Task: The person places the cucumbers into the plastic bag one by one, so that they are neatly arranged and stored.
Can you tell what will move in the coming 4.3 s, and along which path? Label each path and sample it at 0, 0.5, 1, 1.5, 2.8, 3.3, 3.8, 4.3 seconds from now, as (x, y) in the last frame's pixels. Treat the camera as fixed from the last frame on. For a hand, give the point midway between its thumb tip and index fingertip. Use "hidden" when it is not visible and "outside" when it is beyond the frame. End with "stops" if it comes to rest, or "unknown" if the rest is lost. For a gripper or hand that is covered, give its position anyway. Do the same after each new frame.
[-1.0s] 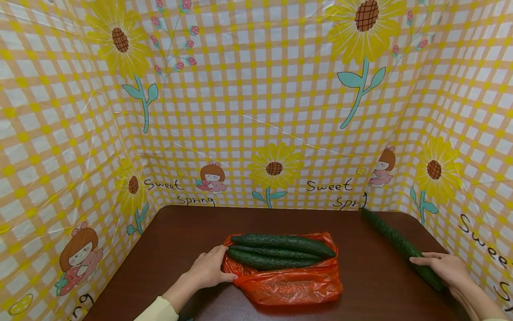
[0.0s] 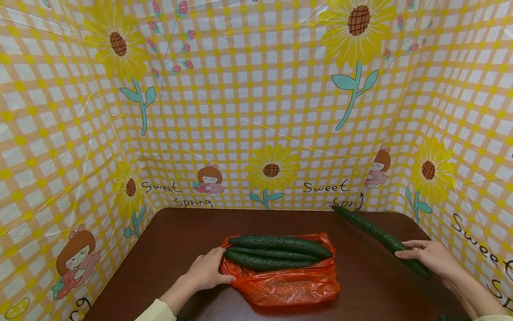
long dark green cucumber: (382, 237) (367, 235) (354, 237) (334, 237) (286, 247) (280, 249) (277, 250) (277, 254)
right hand: (409, 244) (396, 241) (382, 242) (365, 241) (319, 244) (309, 246) (307, 250) (308, 255)

